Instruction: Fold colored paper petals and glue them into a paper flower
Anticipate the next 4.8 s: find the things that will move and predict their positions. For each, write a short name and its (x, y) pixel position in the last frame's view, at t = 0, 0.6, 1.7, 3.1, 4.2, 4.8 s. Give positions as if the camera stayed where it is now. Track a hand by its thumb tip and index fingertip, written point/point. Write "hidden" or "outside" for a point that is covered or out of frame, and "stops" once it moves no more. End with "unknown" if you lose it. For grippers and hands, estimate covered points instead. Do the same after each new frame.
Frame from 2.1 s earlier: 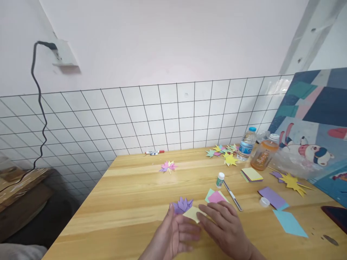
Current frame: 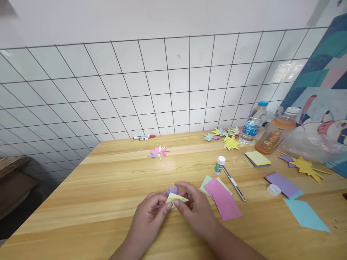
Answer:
pale yellow paper square: (176, 199) (170, 203) (167, 195) (172, 196) (168, 194) (174, 192)
left hand: (171, 204)/(171, 207) (172, 205)/(171, 214) (164, 199)/(163, 213) (164, 200)/(171, 192) (168, 198)/(164, 188) (175, 205)/(174, 209)
right hand: (177, 202)/(174, 188) (176, 200)/(177, 205) (186, 186)/(188, 194) (183, 200)/(177, 192) (175, 203)/(171, 204) (178, 196)/(181, 200)

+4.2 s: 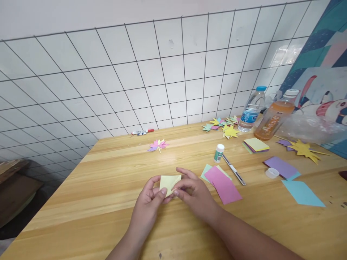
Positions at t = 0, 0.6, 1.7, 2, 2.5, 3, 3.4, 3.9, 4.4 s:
pale yellow paper square: (169, 183) (175, 181) (172, 185) (172, 185) (172, 185) (179, 181) (180, 187) (177, 196) (176, 195)
left hand: (169, 187)/(165, 178) (176, 192)/(176, 197) (175, 192)/(174, 200) (173, 192)/(172, 201) (175, 194)/(173, 202) (173, 190)/(175, 195) (172, 192)/(172, 196) (173, 191)/(174, 195) (166, 187)/(171, 191)
right hand: (176, 191)/(172, 192) (179, 184)/(181, 187) (177, 189)/(178, 188) (172, 194)/(172, 193) (176, 190)/(174, 193) (180, 183)/(183, 188) (181, 189)/(179, 183) (178, 188)/(172, 186) (181, 191)/(174, 192)

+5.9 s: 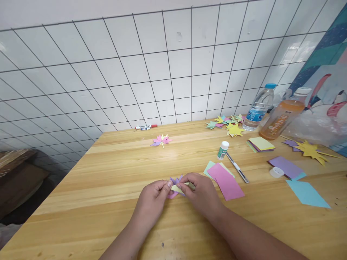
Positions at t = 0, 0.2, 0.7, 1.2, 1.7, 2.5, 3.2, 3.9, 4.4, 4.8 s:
pale yellow paper square: (178, 188) (179, 188) (179, 187) (177, 181) (184, 185) (185, 187) (186, 176) (176, 184) (178, 194) (179, 194)
left hand: (172, 182)/(177, 189) (174, 186)/(174, 183) (175, 186)/(176, 183) (168, 181)/(172, 186) (176, 188)/(177, 193) (177, 188)/(177, 194) (174, 184)/(175, 192) (176, 185)/(175, 181) (175, 183)/(176, 182) (175, 184)/(175, 192)
right hand: (181, 184)/(180, 187) (180, 184)/(180, 188) (181, 183)/(181, 187) (191, 171)/(188, 177) (183, 183)/(181, 184) (188, 172)/(188, 181) (187, 172)/(187, 177) (180, 182)/(179, 183) (182, 183)/(182, 184) (186, 186)/(181, 186)

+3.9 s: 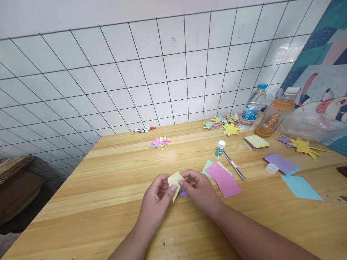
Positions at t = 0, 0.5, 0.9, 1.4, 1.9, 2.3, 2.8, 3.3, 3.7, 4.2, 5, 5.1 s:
pale yellow paper square: (175, 183) (178, 193) (179, 193) (180, 195) (181, 192) (182, 193) (181, 194) (181, 193) (174, 182) (173, 180) (176, 183) (176, 183)
left hand: (175, 184)/(174, 180) (174, 183)/(175, 182) (174, 184)/(175, 192) (177, 185)/(177, 192) (179, 186)/(180, 188) (180, 189)/(180, 189) (178, 187)/(179, 194) (177, 187)/(177, 197) (172, 180)/(173, 187) (170, 179)/(173, 182) (175, 184)/(176, 186) (176, 185)/(177, 186)
right hand: (179, 182)/(179, 182) (181, 183)/(181, 184) (185, 185)/(180, 185) (184, 187)/(177, 184) (181, 180)/(179, 185) (179, 181)/(179, 186) (179, 181)/(179, 186) (176, 185)/(179, 190) (180, 184)/(176, 171) (181, 184)/(174, 178) (180, 190)/(172, 174) (182, 188)/(172, 173)

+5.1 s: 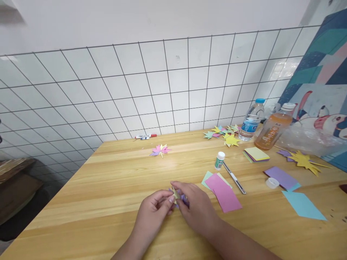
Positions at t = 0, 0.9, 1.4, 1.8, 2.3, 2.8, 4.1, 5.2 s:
pale yellow paper square: (175, 194) (177, 196) (172, 200) (173, 199) (176, 205) (178, 202) (169, 194) (178, 192)
left hand: (175, 197)/(176, 198) (174, 195)/(175, 200) (174, 202)/(179, 187) (172, 200)/(167, 178) (174, 195)/(174, 194) (175, 195)/(173, 197) (165, 188)/(167, 189) (175, 194)/(175, 196)
right hand: (181, 200)/(171, 184) (181, 193)/(177, 178) (176, 198)/(172, 200) (177, 193)/(175, 194) (178, 195)/(174, 196) (178, 193)/(177, 194) (176, 209)/(175, 177) (179, 197)/(176, 184)

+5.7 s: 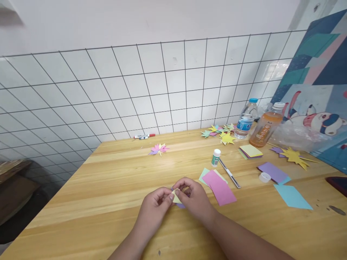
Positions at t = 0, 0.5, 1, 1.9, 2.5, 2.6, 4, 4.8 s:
pale yellow paper square: (176, 196) (176, 197) (175, 197) (175, 197) (174, 197) (176, 198) (168, 185) (175, 184)
left hand: (176, 193)/(176, 200) (172, 189)/(173, 197) (172, 188)/(172, 197) (173, 189)/(173, 194) (172, 191)/(172, 197) (175, 194)/(175, 199) (166, 188)/(165, 192) (174, 192)/(175, 199)
right hand: (177, 191)/(174, 190) (179, 191)/(175, 191) (176, 192)/(175, 190) (176, 191)/(175, 193) (176, 189)/(178, 194) (178, 192)/(178, 196) (178, 197)/(171, 193) (176, 189)/(180, 192)

